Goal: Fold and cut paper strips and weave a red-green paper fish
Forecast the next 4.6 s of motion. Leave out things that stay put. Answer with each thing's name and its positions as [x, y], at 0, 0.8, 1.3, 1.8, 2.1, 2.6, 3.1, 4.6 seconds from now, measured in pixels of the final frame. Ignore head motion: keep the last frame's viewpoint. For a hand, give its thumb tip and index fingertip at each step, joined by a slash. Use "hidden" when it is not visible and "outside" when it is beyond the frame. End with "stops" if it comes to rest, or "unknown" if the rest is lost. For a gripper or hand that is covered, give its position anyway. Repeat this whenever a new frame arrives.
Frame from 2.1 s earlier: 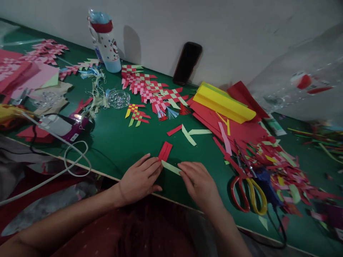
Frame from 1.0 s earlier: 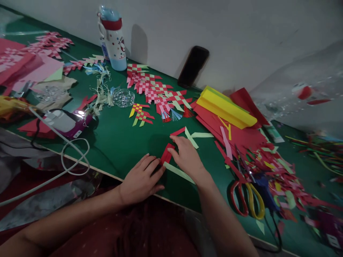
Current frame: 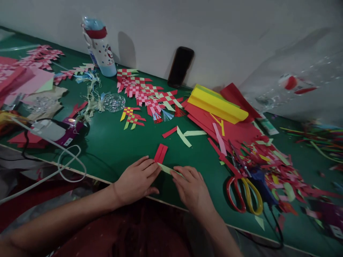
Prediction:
folded red paper strip: [169, 132] [168, 133] [182, 130] [235, 135] [223, 136] [198, 169] [201, 176] [168, 162]
folded light green paper strip: [184, 138] [186, 143] [187, 146] [212, 157] [211, 164] stops
folded light green paper strip: [195, 133] [195, 133] [199, 137] [202, 140] [204, 143] stops
left hand: [159, 191]/[162, 169] [157, 182]/[162, 169] [145, 168]/[161, 157] [154, 167]/[161, 161] [157, 168]/[160, 164] [160, 170]/[160, 170] [159, 168]/[160, 169] [154, 170]/[161, 168]
right hand: [176, 178]/[170, 172] [176, 132]/[169, 128] [187, 131]/[185, 131] [233, 136]/[233, 138] [224, 143]/[226, 143] [200, 174]/[200, 175] [201, 187]/[198, 185] [164, 169]/[163, 169]

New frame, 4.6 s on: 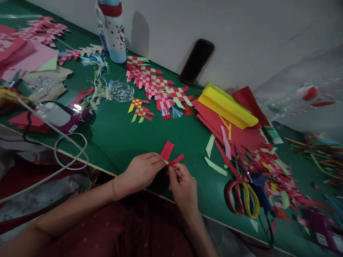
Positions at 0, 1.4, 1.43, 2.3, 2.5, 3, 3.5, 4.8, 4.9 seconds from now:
folded red paper strip: [176, 161] [172, 155] [172, 155] [173, 154] [173, 155] [173, 155] [173, 155] hidden hidden
left hand: [160, 167]/[167, 166] [160, 170]/[167, 166] [160, 169]/[167, 166] [160, 173]/[167, 165] [160, 174]/[167, 168] [160, 173]/[168, 168] [164, 184]/[172, 168] [160, 189]/[171, 170] [160, 190]/[171, 170]
right hand: [171, 167]/[169, 167] [171, 171]/[168, 166] [171, 171]/[168, 166] [172, 167]/[170, 164] [172, 167]/[170, 164] [177, 178]/[170, 169] [178, 181]/[172, 171] [170, 152]/[170, 148] [170, 152]/[170, 148]

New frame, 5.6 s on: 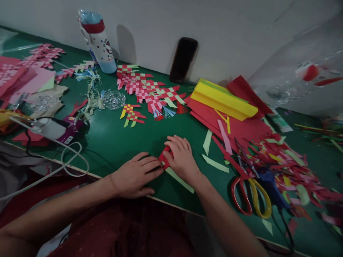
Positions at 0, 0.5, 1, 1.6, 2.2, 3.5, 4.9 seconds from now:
left hand: [155, 192]/[165, 171] [152, 190]/[162, 168] [153, 190]/[162, 167] [155, 193]/[163, 170] [155, 191]/[163, 171] [157, 177]/[163, 163] [156, 178]/[163, 166]
right hand: [167, 151]/[165, 144] [174, 178]/[169, 172] [169, 178]/[163, 169] [172, 163]/[165, 156] [166, 156]/[164, 157] [170, 170]/[167, 163] [172, 167]/[169, 161]

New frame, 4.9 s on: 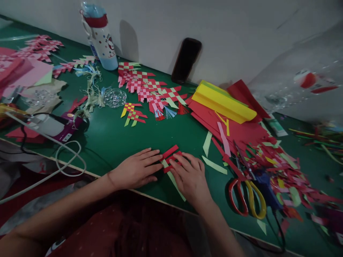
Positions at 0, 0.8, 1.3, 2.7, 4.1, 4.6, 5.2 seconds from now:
folded red paper strip: hidden hidden [169, 168] [176, 162] [174, 160] [176, 158] [177, 159]
left hand: [156, 178]/[163, 166] [157, 178]/[163, 167] [157, 178]/[164, 166] [156, 177]/[164, 166] [156, 184]/[165, 172] stops

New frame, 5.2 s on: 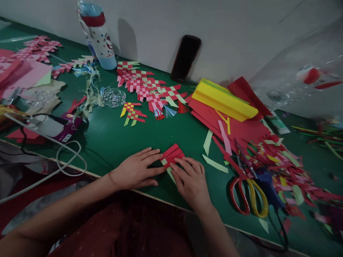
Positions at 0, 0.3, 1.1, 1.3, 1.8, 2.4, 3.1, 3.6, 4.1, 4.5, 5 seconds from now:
left hand: [157, 184]/[166, 170] [157, 184]/[166, 170] [157, 184]/[166, 169] [157, 184]/[166, 169] [158, 184]/[167, 168] [158, 183]/[168, 168] [157, 184]/[169, 169] [156, 186]/[169, 172] [156, 186]/[170, 169] [157, 195]/[170, 170] [156, 200]/[170, 170]
right hand: [174, 170]/[169, 164] [174, 169]/[170, 164] [170, 166]/[168, 158] [172, 166]/[169, 158] [174, 169]/[170, 164] [174, 170]/[170, 165] [175, 179]/[171, 174] [175, 179]/[172, 175] [175, 179]/[171, 175] [178, 175]/[172, 167] [175, 166]/[180, 149]

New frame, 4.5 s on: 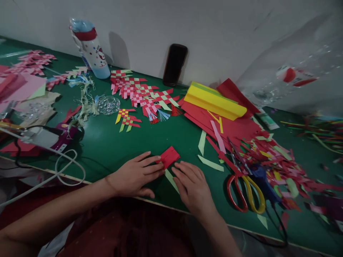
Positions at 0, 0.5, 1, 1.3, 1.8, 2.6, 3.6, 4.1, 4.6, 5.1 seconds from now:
red and green woven paper piece: [167, 160] [165, 160] [166, 162] [162, 169] [163, 169] [161, 169] stops
folded red paper strip: [173, 161] [170, 160] [171, 162] [168, 170] [168, 169] [167, 169] stops
folded light green paper strip: [211, 164] [211, 164] [211, 164] [211, 164] [210, 163] [209, 160] [175, 144] [174, 150] [189, 151] [171, 138]
left hand: [155, 198]/[166, 172] [154, 204]/[166, 173] [153, 208]/[166, 173] [149, 218]/[161, 183] [149, 216]/[161, 182] [149, 214]/[160, 181] [150, 206]/[158, 181] stops
right hand: [174, 177]/[168, 169] [171, 168]/[175, 151] [172, 183]/[167, 176] [169, 193]/[164, 186] [220, 167]/[217, 158] [209, 166]/[213, 159] [181, 149]/[182, 149] [178, 151]/[179, 152] [177, 151]/[180, 155] [176, 140]/[176, 135]

